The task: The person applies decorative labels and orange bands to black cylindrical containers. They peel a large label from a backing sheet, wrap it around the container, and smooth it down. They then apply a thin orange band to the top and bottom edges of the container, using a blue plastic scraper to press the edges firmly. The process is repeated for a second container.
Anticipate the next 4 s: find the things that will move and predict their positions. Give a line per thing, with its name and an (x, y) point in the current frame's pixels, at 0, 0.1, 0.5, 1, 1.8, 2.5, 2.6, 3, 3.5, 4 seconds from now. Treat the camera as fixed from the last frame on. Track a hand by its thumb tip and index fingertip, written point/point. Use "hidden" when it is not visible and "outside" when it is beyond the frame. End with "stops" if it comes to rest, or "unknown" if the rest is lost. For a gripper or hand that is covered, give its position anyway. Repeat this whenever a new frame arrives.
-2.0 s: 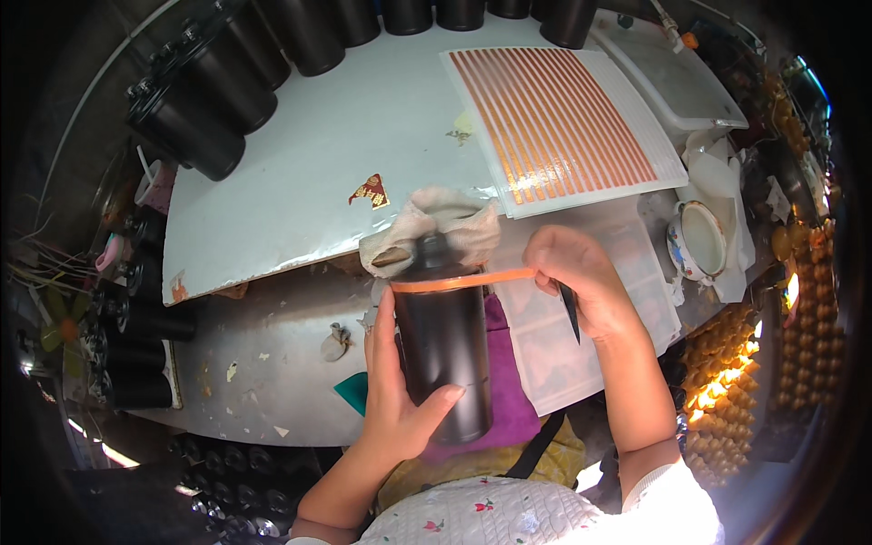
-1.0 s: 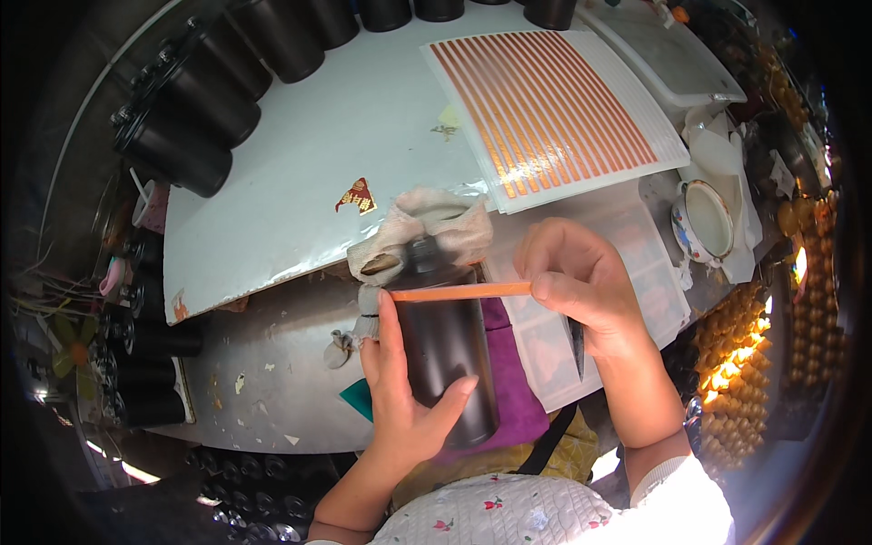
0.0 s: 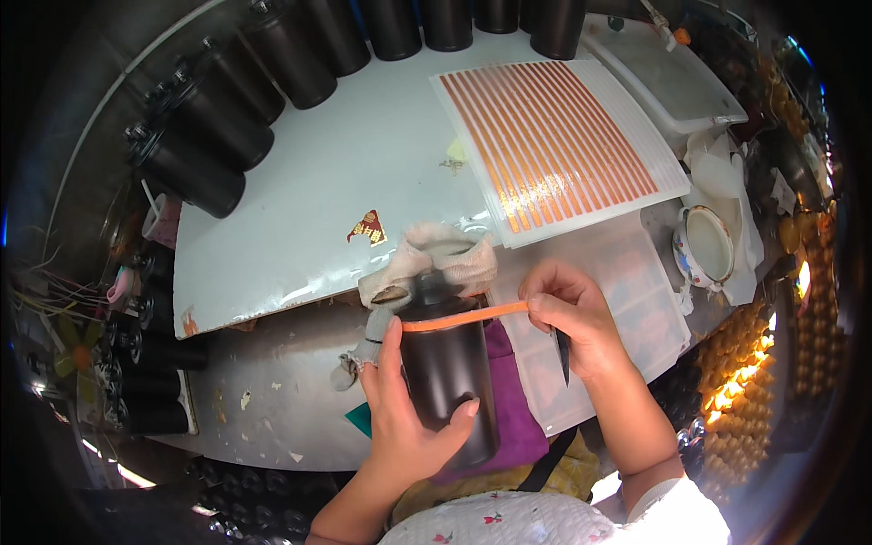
thin orange band: (461, 319) (462, 320) (453, 317) (446, 319) (438, 320) (449, 321) (443, 318) stops
blue plastic scraper: (563, 352) (561, 352) (555, 351) (533, 360) (521, 396) (512, 387) stops
left hand: (468, 406)/(393, 328) (467, 405)/(398, 332) (475, 398)/(495, 333) (480, 409)/(382, 325) (493, 417)/(486, 345) (465, 424)/(418, 347) (480, 425)/(454, 346) (478, 405)/(423, 330) (478, 405)/(442, 333) (459, 393)/(381, 324)
right hand: (529, 302)/(536, 302) (529, 301)/(535, 303) (522, 299)/(527, 301) (500, 302)/(504, 310) (500, 352)/(492, 314) (473, 395)/(483, 334) (473, 394)/(483, 333) (473, 393)/(471, 332) (471, 392)/(471, 331) (473, 391)/(491, 315)

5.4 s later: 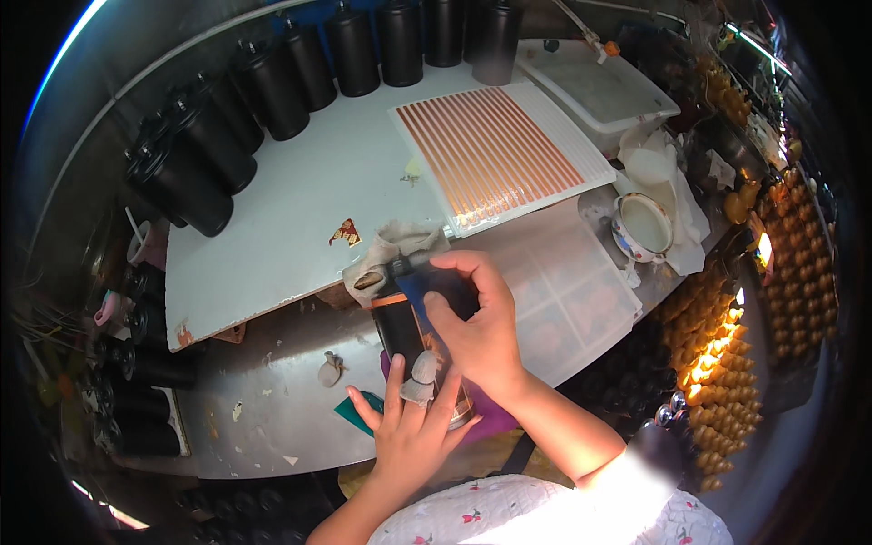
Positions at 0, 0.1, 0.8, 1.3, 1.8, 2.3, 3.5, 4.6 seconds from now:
thin orange band: (392, 298) (399, 299) (404, 295) (401, 299) (396, 305) (396, 305) (410, 303) (391, 305)
blue plastic scraper: (436, 292) (449, 289) (462, 292) (462, 294) (463, 343) hidden hidden (455, 292)
left hand: (473, 418)/(451, 373) (472, 423)/(437, 372) (469, 436)/(395, 373) (470, 426)/(428, 373) (434, 418)/(365, 346) (434, 373)/(368, 309) (438, 381)/(368, 315) (459, 422)/(455, 389)
right hand: (439, 292)/(445, 261) (446, 287)/(455, 257) (458, 288)/(466, 264) (457, 290)/(466, 267) (443, 337)/(430, 285) (439, 344)/(419, 288) (443, 350)/(444, 272) (447, 293)/(452, 251)

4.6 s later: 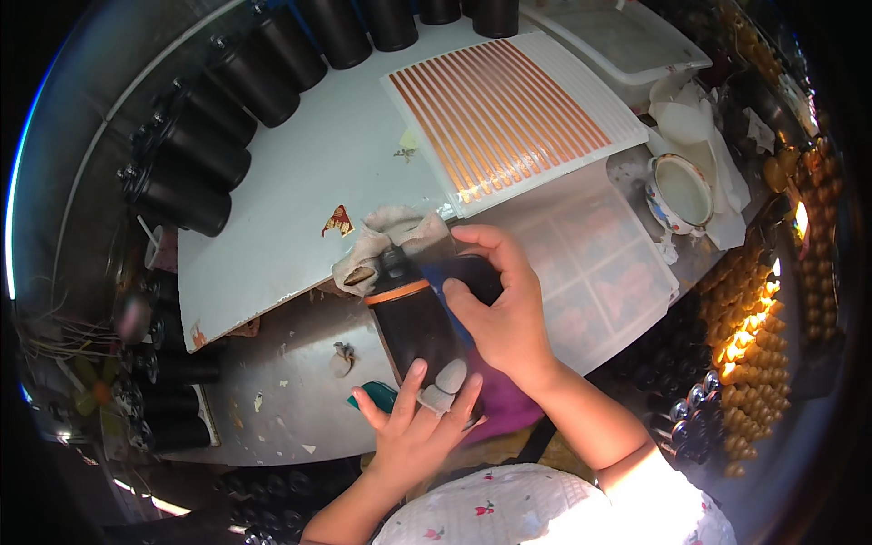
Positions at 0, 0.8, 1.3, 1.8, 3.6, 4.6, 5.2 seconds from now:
thin orange band: hidden hidden hidden hidden hidden (559, 88) (575, 70)
blue plastic scraper: (461, 282) (487, 312) (498, 332) hidden (567, 377) (622, 144) (644, 121)
left hand: (474, 415)/(467, 383) (422, 351)/(376, 298) (460, 383)/(378, 317) (444, 394)/(365, 315) (479, 384)/(493, 319) (451, 421)/(385, 362) (449, 411)/(384, 361)
right hand: (452, 284)/(456, 235) (481, 309)/(489, 264) (480, 318)/(466, 308) (434, 350)/(415, 283) (549, 378)/(545, 329) (601, 119)/(618, 120) (626, 83)/(627, 84)

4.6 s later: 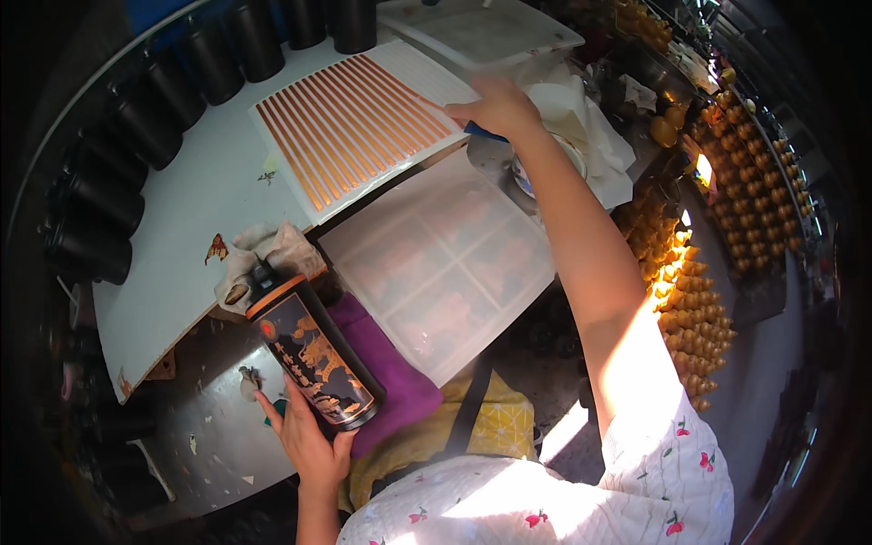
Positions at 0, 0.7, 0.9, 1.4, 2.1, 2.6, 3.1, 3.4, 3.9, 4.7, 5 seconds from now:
thin orange band: (416, 90) (432, 70) (458, 95) (485, 316) (367, 414) (383, 406) (389, 406) (385, 402) (391, 400) (412, 386) (418, 381)
blue plastic scraper: (482, 131) (504, 105) (528, 146) hidden hidden hidden hidden hidden hidden hidden hidden
left hand: (360, 421)/(286, 376) (358, 413)/(284, 375) (359, 410)/(293, 365) (364, 411)/(288, 367) (340, 443)/(331, 447) (294, 443)/(308, 429) (350, 434)/(346, 437) (331, 434)/(332, 438) (339, 427)/(335, 431) (345, 452)/(333, 441) (419, 445)/(348, 418)
right hand: (458, 111)/(477, 110) (483, 74)/(485, 74) (501, 98)/(493, 92) (513, 320)/(519, 315) (425, 376)/(433, 377) (438, 370)/(440, 370) (440, 370)/(446, 366) (440, 357)/(444, 356) (445, 349)/(448, 347) (454, 340)/(458, 338) (455, 339)/(458, 338)

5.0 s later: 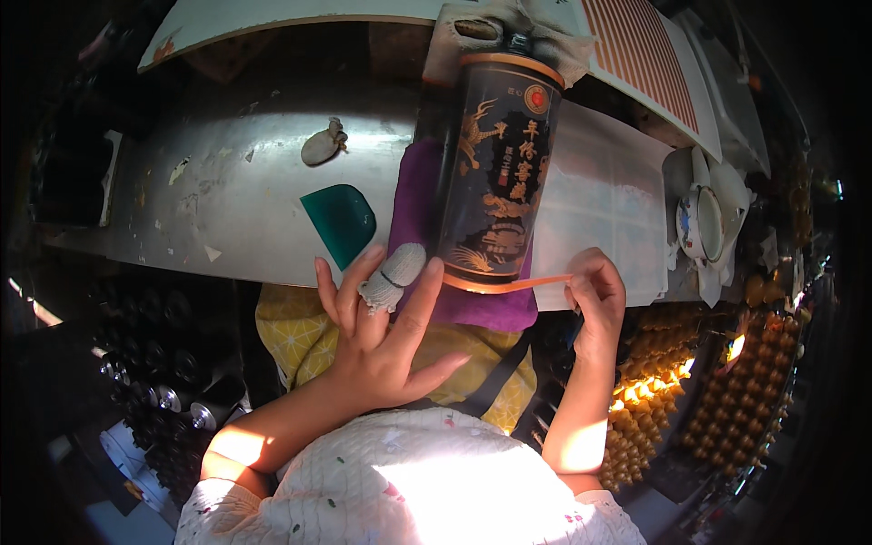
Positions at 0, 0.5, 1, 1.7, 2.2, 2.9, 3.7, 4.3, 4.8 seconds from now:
black bottle with decorative label: (496, 163) (496, 163) (496, 163) (494, 168) (489, 165) (472, 163) (491, 164) stops
thin orange band: (512, 60) (512, 60) (512, 60) (514, 62) (510, 64) (493, 59) (507, 59) stops
thin orange band: (499, 287) (488, 288) (493, 282) (462, 289) (459, 284) (468, 289) (485, 290) (458, 290) (449, 288)
left hand: (461, 354)/(428, 269) (454, 362)/(421, 279) (467, 362)/(485, 316) (448, 355)/(408, 252) (476, 334)/(510, 293) (429, 263)/(408, 178) (464, 281)/(461, 175) (459, 293)/(421, 175) (454, 284)/(422, 173)
right hand: (571, 279)/(575, 281) (566, 281)/(572, 282) (537, 270)/(569, 239) (496, 288)/(518, 243) (516, 277)/(507, 247) (531, 296)/(532, 299) (548, 290)/(551, 299) (506, 289)/(524, 280) (478, 287)/(517, 272)

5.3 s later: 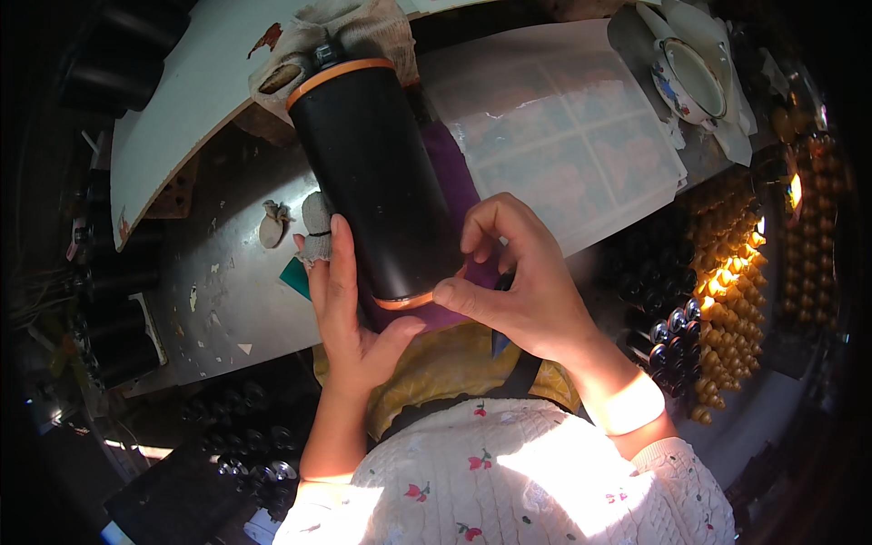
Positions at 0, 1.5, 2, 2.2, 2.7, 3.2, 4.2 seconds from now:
black bottle with decorative label: (375, 177) (368, 179) (370, 178) (372, 176) (378, 176) (379, 176) (411, 167)
thin orange band: (338, 69) (332, 70) (334, 69) (334, 67) (336, 67) (339, 67) (357, 58)
thin orange band: (413, 301) (413, 298) (412, 298) (419, 296) (423, 295) (429, 294) (432, 303)
blue plastic scraper: (501, 316) hidden hidden (509, 326) (500, 322) (512, 311) (508, 359)
left hand: (423, 306)/(333, 219) (412, 292)/(317, 219) (408, 292)/(317, 218) (400, 284)/(320, 218) (404, 283)/(327, 218) (412, 285)/(345, 220) (470, 346)/(393, 283)
right hand: (436, 291)/(477, 251) (470, 308)/(458, 265) (460, 322)/(441, 286) (466, 311)/(468, 246) (457, 294)/(462, 220) (456, 300)/(472, 276) (478, 306)/(485, 299)

